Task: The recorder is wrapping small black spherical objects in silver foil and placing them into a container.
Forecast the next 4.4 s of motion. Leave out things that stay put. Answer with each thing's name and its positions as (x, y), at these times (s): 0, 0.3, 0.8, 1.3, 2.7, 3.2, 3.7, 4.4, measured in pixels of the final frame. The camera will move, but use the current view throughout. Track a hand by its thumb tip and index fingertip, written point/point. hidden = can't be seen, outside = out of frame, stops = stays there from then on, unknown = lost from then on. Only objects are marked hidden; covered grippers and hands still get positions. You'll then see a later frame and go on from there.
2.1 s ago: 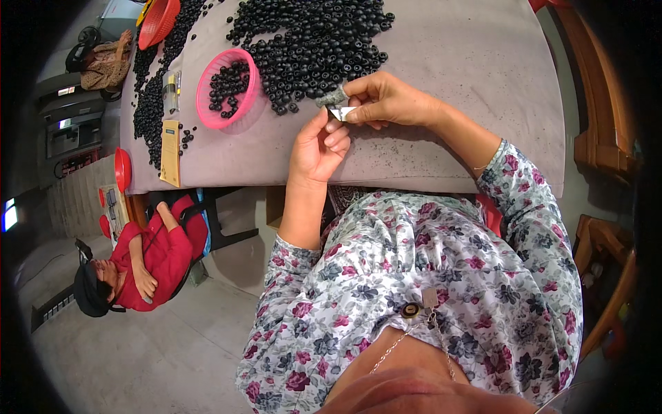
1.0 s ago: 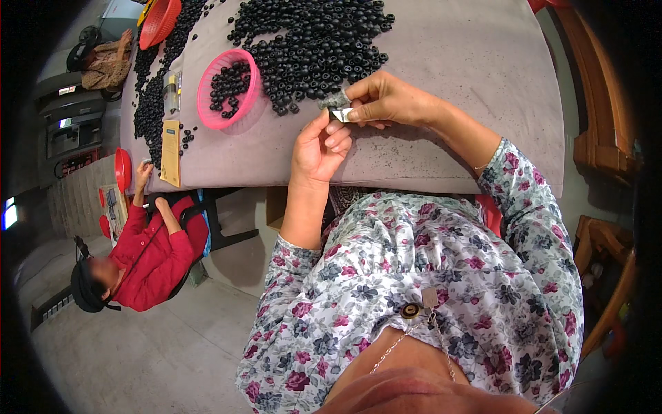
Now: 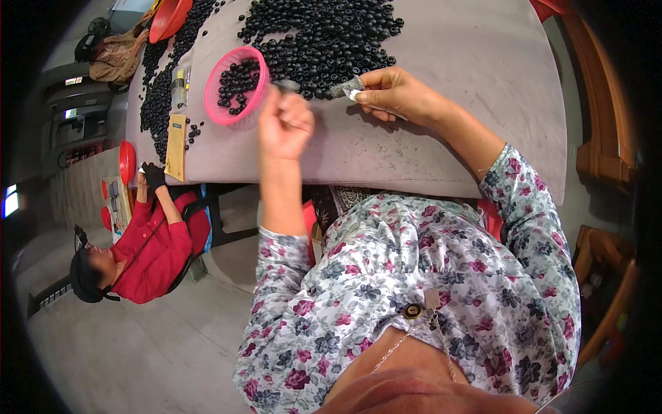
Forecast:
small silver metal blade: (355, 95) (353, 96) (354, 99) (354, 100) (352, 104) stops
left hand: (267, 86)/(280, 101) (252, 85)/(270, 88) (303, 108)/(297, 109) (304, 112)/(298, 110) (313, 94)/(324, 109) (321, 98)/(332, 111) stops
right hand: (356, 99)/(357, 106) (356, 99)/(360, 108) (355, 100)/(360, 109) (354, 101)/(362, 111) (354, 108)/(345, 97) (353, 117)/(343, 102) (355, 117)/(351, 113) (356, 114)/(347, 111)

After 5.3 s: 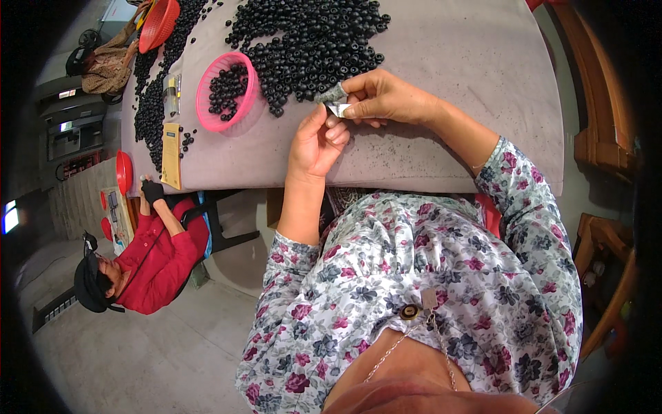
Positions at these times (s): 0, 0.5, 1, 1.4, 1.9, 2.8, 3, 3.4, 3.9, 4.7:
small silver metal blade: (341, 110) (344, 105) (343, 110) (344, 110) (344, 110) (346, 98) (346, 97) (345, 99) stops
small black bead: (330, 109) (332, 110) (330, 109) (330, 109) (330, 108) (313, 102) hidden hidden hidden hidden
small black bead: hidden hidden hidden hidden hidden hidden hidden hidden (299, 97) (322, 100)
left hand: (316, 104)/(327, 112) (319, 108)/(330, 113) (316, 105)/(329, 111) (317, 105)/(331, 109) (318, 103)/(331, 108) (292, 95)/(304, 105) (209, 82)/(229, 96) (306, 98)/(296, 99) (306, 98)/(292, 102) (313, 98)/(321, 102)
right hand: (347, 115)/(337, 113) (345, 107)/(342, 112) (345, 114)/(336, 112) (347, 115)/(336, 112) (346, 112)/(340, 114) (347, 101)/(348, 107) (346, 100)/(350, 106) (346, 101)/(350, 107) (345, 102)/(347, 108) (344, 103)/(345, 105)

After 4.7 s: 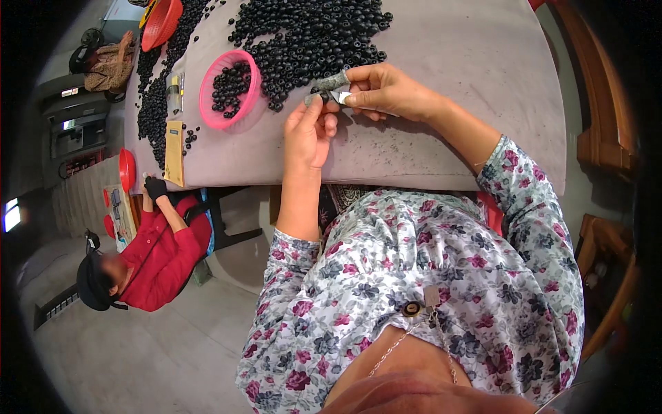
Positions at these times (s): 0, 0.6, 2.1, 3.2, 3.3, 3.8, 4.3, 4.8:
small black bead: (324, 97) (325, 99) (328, 106) (332, 109) (332, 109) (336, 109) (335, 110) (250, 83)
left hand: (315, 96)/(323, 100) (314, 97)/(324, 103) (316, 105)/(327, 111) (320, 104)/(329, 112) (320, 105)/(330, 113) (323, 108)/(333, 109) (321, 107)/(333, 110) (238, 86)/(257, 98)
right hand: (346, 100)/(346, 102) (347, 110)/(335, 102) (348, 117)/(344, 114) (348, 113)/(344, 116) (347, 113)/(343, 115) (348, 108)/(346, 110) (350, 117)/(341, 112) (347, 95)/(350, 101)

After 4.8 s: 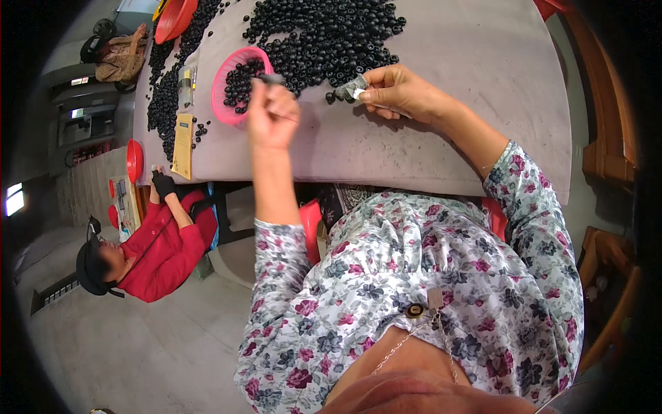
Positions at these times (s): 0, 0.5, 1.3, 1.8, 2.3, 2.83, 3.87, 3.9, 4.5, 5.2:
small silver metal blade: (359, 94) (361, 93) (358, 94) (352, 103) (358, 103) (358, 123) (361, 125) stops
small black bead: hidden hidden (331, 97) (341, 101) (353, 101) (348, 114) (349, 119) stops
left hand: (251, 82)/(270, 94) (324, 95)/(318, 100) (335, 100)/(332, 99) (341, 102)/(341, 98) (349, 98)/(355, 93) (334, 112)/(350, 118) (336, 115)/(349, 128) (336, 115)/(349, 128) (339, 119)/(353, 121) (339, 117)/(351, 121)
right hand: (360, 97)/(362, 103) (361, 95)/(365, 102) (360, 97)/(360, 102) (355, 106)/(353, 109) (358, 106)/(348, 100) (360, 127)/(347, 114) (362, 126)/(350, 118) (362, 126)/(350, 119) (362, 128)/(353, 125) (363, 124)/(354, 120)

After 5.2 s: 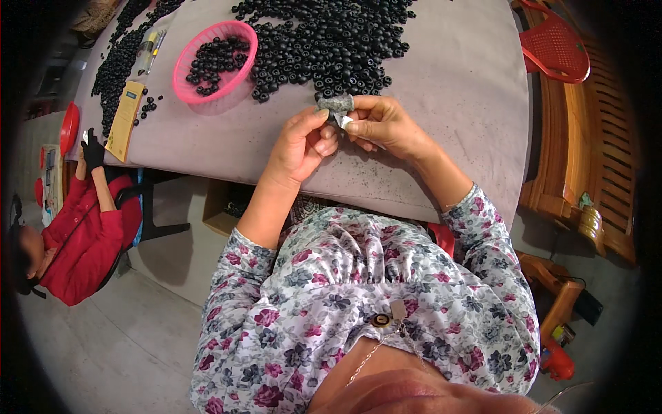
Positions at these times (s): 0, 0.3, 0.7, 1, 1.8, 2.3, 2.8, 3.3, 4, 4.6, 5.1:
small silver metal blade: (345, 122) (352, 110) (349, 115) (347, 115) (349, 114) (349, 116) (349, 115) (350, 113) (373, 106) (370, 109) (366, 109)
small black bead: (331, 116) (301, 93) hidden hidden hidden hidden hidden hidden hidden hidden hidden
left hand: (320, 111)/(330, 118) (285, 85)/(296, 97) (267, 85)/(257, 80) (297, 92)/(272, 70) (329, 57)/(303, 34) (323, 45)/(311, 36) (312, 41)/(308, 39) (314, 50)/(309, 48) (344, 103)/(326, 52) (288, 88)/(276, 80) (282, 90)/(278, 87)
right hand: (346, 124)/(334, 117) (352, 111)/(345, 113) (349, 116)/(344, 121) (348, 116)/(342, 120) (349, 117)/(345, 122) (350, 117)/(344, 122) (350, 117)/(347, 123) (351, 114)/(347, 118) (369, 88)/(360, 92) (364, 91)/(356, 96) (359, 96)/(350, 100)

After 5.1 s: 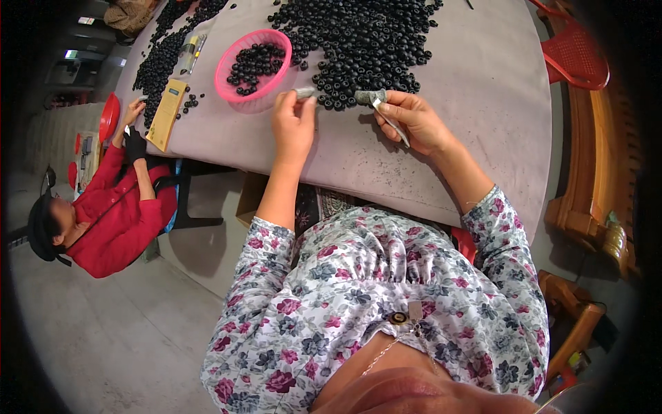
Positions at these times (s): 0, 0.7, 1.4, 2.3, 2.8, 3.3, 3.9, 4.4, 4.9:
small silver metal blade: (387, 117) (384, 118) (378, 119) (361, 141) stops
small black bead: (305, 98) (306, 92) (313, 100) (346, 132) stops
left hand: (310, 98)/(307, 94) (312, 94)/(305, 91) (319, 103)/(312, 101) (331, 127)/(343, 138) (336, 128)/(346, 136) (339, 129)/(349, 129) (336, 129)/(347, 134) (337, 130)/(350, 129) (339, 130)/(351, 131)
right hand: (381, 104)/(372, 108) (377, 108)/(370, 111) (372, 114)/(367, 116) (367, 149)/(358, 140) (365, 144)/(365, 143) (365, 141)/(361, 139) (365, 146)/(358, 142) stops

